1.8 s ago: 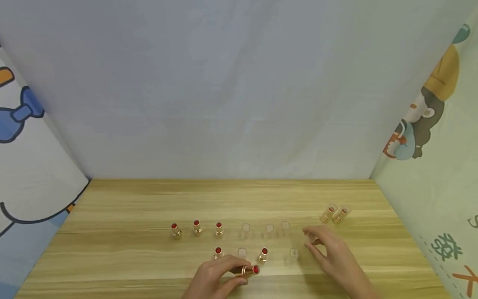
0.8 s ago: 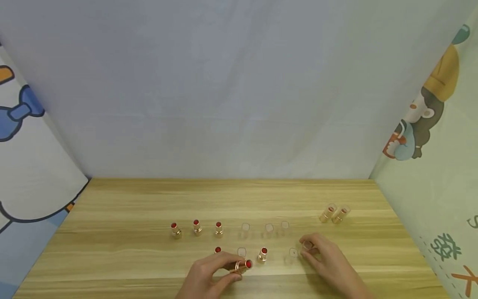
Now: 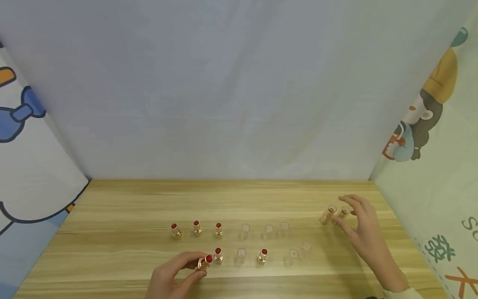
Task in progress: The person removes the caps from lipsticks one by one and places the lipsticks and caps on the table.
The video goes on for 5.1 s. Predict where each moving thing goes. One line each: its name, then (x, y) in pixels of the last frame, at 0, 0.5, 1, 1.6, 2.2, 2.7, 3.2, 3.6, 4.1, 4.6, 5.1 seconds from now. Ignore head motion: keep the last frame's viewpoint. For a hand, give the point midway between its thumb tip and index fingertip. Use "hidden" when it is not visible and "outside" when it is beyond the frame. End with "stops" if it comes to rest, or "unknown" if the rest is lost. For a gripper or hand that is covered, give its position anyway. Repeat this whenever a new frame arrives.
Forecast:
gold tube of red lipstick: (204, 263) (187, 279) (179, 277) stops
gold tube of red lipstick: (341, 217) (343, 218) (340, 220) (338, 224) (326, 234) (300, 260) (273, 282) (259, 290) (252, 294) (247, 293) (248, 294)
clear lipstick cap: (344, 212) (347, 213) (345, 213) (346, 218) (338, 228) (315, 252) (288, 275) (273, 284) (266, 288) stops
left hand: (207, 258) (191, 271) (183, 271) (186, 270) (184, 270) (179, 264) (201, 261) (236, 274) (249, 283) stops
right hand: (326, 204) (330, 209) (335, 209) (335, 215) (325, 220) (304, 245) (276, 268) (262, 276) (257, 280) stops

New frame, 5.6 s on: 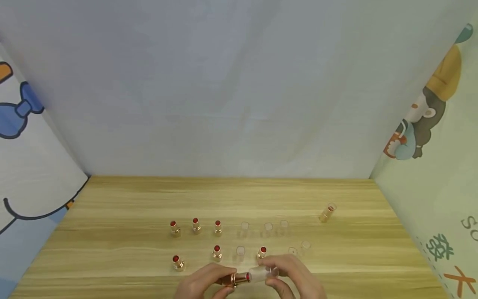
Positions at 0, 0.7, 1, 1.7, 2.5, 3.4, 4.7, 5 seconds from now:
gold tube of red lipstick: (234, 279) (237, 281) (236, 280) (235, 279) (233, 279) (211, 270) (154, 276) (159, 276)
clear lipstick cap: (263, 273) (315, 245) (329, 241) (336, 248) (331, 258) (333, 264) stops
left hand: (234, 272) (235, 274) (234, 273) (234, 273) (232, 271) (214, 263) (160, 269) (164, 269)
right hand: (259, 262) (303, 238) (318, 236) (324, 242) (318, 252) (319, 233) (322, 208) (322, 208)

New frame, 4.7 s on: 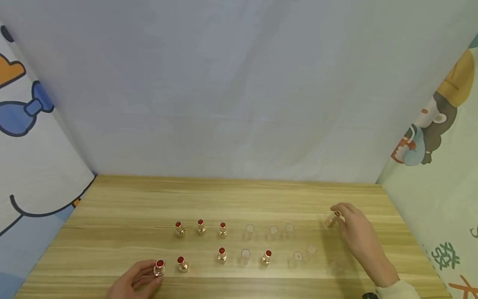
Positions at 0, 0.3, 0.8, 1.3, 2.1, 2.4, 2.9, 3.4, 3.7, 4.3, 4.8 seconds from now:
gold tube of red lipstick: (332, 219) (332, 219) (333, 219) (332, 220) (325, 225) (312, 234) (288, 253) (269, 266) (263, 273) (262, 278) (261, 280)
clear lipstick cap: (337, 214) (337, 214) (337, 214) (338, 215) (331, 219) (320, 228) (297, 247) (278, 259) (269, 266) (270, 273) (271, 274)
left hand: (164, 263) (168, 263) (170, 265) (171, 264) (168, 237) (186, 241) (231, 253) (256, 263) (260, 270) (259, 274) (258, 275)
right hand: (326, 210) (326, 210) (326, 210) (328, 211) (320, 215) (310, 223) (287, 239) (268, 251) (261, 257) (261, 263) (262, 264)

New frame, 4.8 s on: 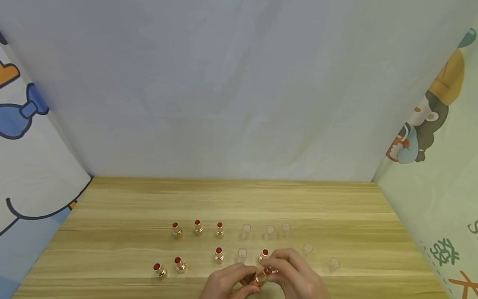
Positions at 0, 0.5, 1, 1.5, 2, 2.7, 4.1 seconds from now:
gold tube of red lipstick: (259, 278) (258, 282) (262, 294) (263, 296) (262, 297) (216, 260) (159, 262)
clear lipstick cap: (269, 271) (296, 245) (313, 223) (316, 223) (311, 231) (309, 232) (314, 238)
left hand: (257, 275) (254, 280) (259, 288) (260, 292) (259, 291) (218, 258) (164, 259)
right hand: (260, 262) (286, 238) (300, 219) (303, 218) (301, 226) (299, 228) (312, 252)

